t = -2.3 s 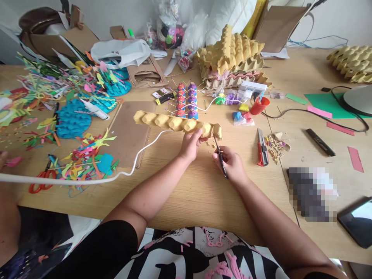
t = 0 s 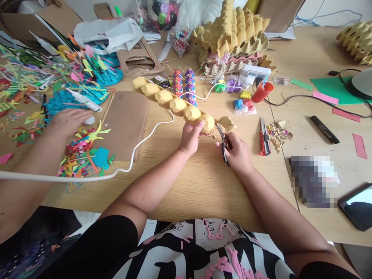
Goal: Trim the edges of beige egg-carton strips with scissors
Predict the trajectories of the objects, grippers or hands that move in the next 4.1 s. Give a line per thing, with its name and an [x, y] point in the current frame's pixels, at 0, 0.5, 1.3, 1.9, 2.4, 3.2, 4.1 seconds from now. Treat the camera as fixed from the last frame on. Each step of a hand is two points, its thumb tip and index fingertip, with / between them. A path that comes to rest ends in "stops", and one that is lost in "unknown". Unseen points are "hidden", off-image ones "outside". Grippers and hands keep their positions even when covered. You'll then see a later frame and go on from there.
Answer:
beige egg-carton strip: [174, 102] [182, 103] [182, 103] [184, 104] [185, 104] [205, 96] [210, 100]
black scissors: [223, 141] [223, 142] [222, 142] [222, 142] [227, 141] [234, 137] [233, 138]
single beige egg-carton cup: [227, 124] [227, 132] [226, 131] [226, 131] [231, 125] stops
left hand: [202, 118]/[205, 119] [203, 118]/[205, 121] [201, 116]/[203, 119] [199, 114]/[202, 119] [202, 117]/[204, 120] [223, 142]/[226, 136] [212, 123]/[222, 127]
right hand: [214, 141]/[221, 141] [214, 141]/[225, 146] [212, 141]/[225, 149] [212, 141]/[221, 149] [215, 140]/[222, 142] [222, 137]/[226, 135] [228, 133]/[225, 133]

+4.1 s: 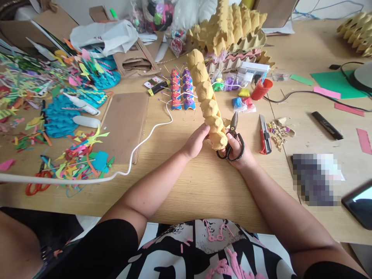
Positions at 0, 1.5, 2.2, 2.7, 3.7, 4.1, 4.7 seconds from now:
beige egg-carton strip: [207, 99] [204, 107] [217, 95] [224, 92] [189, 90] [188, 92] [187, 95]
black scissors: [232, 138] [233, 137] [227, 139] [231, 137] [219, 141] stops
left hand: [210, 123]/[220, 126] [212, 121]/[211, 119] [217, 130]/[217, 111] [216, 127]/[216, 115] [191, 110]/[200, 108] [187, 108]/[198, 107] [186, 109]/[197, 109]
right hand: [226, 133]/[224, 133] [219, 139]/[223, 134] [214, 139]/[219, 135] [218, 137]/[223, 134] [211, 146]/[216, 136] [213, 146]/[215, 138] [211, 147]/[216, 135]

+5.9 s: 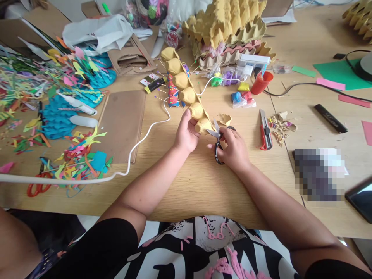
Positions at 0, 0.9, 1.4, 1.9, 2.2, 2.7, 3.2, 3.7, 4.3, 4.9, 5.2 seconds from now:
beige egg-carton strip: [185, 90] [185, 91] [185, 92] [185, 92] [185, 92] [186, 93] [181, 90] [181, 88] [179, 84] stops
black scissors: [219, 136] [217, 136] [218, 136] [218, 137] [224, 135] [225, 138] [223, 141] [224, 140] [224, 140] [225, 139] [226, 137]
left hand: [186, 105]/[199, 107] [186, 107]/[195, 107] [185, 106]/[195, 105] [185, 105]/[194, 104] [184, 106]/[194, 105] [185, 107]/[193, 101] [186, 105]/[195, 102] [188, 106]/[196, 100] stops
right hand: [206, 143]/[215, 135] [208, 140]/[214, 135] [209, 139]/[214, 134] [210, 139]/[215, 137] [213, 135]/[219, 135] [210, 142]/[217, 140] [217, 141]/[213, 143] [219, 138]/[214, 142] [218, 138]/[214, 143] [220, 135]/[215, 142] [219, 134]/[218, 142]

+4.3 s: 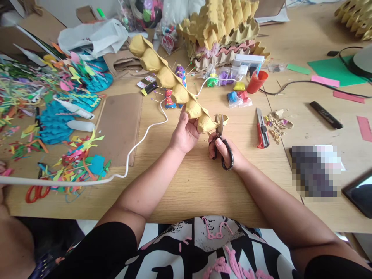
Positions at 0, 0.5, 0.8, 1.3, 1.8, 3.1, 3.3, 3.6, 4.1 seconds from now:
beige egg-carton strip: [174, 86] [173, 85] [174, 87] [179, 90] [181, 90] [177, 91] stops
left hand: [185, 107]/[190, 99] [187, 108]/[190, 99] [186, 107]/[190, 100] [181, 108]/[189, 101] stops
right hand: [214, 138]/[211, 143] [216, 135]/[212, 142] [215, 134]/[215, 141] [205, 143]/[212, 137] [205, 141]/[213, 135] [205, 139]/[213, 136] stops

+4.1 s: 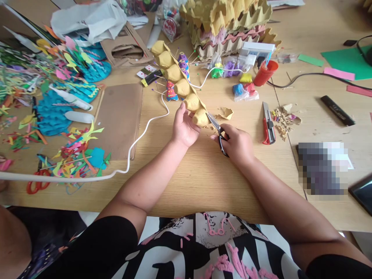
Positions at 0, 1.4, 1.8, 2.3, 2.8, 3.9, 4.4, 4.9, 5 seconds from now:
beige egg-carton strip: [180, 83] [181, 69] [183, 67] [185, 67] [185, 67] [185, 69] [184, 64] [189, 63] [190, 63]
left hand: [181, 101]/[192, 94] [187, 100]/[190, 91] [191, 101]/[190, 94] [193, 100]/[190, 94] [194, 102]/[192, 96] [194, 103]/[194, 95] [194, 103]/[195, 95] [197, 106]/[195, 94] [198, 107]/[195, 92]
right hand: [210, 132]/[217, 133] [208, 134]/[218, 141] [208, 137]/[221, 143] [208, 135]/[223, 145] [208, 135]/[220, 144] [207, 135]/[223, 143] stops

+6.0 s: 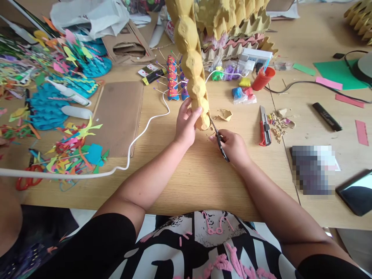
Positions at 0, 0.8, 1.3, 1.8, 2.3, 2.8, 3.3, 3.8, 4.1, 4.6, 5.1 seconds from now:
beige egg-carton strip: [193, 67] [192, 68] [188, 65] [189, 62] [200, 62] [203, 64] [201, 63] [199, 68] [195, 67] [194, 65] [202, 64]
left hand: [201, 105]/[196, 96] [197, 102]/[196, 94] [195, 102]/[195, 95] [197, 104]/[192, 91] [201, 107]/[201, 94] [203, 109]/[202, 94] [202, 107]/[199, 93] [196, 102]/[199, 95] [193, 102]/[198, 96] [195, 102]/[199, 97] [200, 106]/[201, 97]

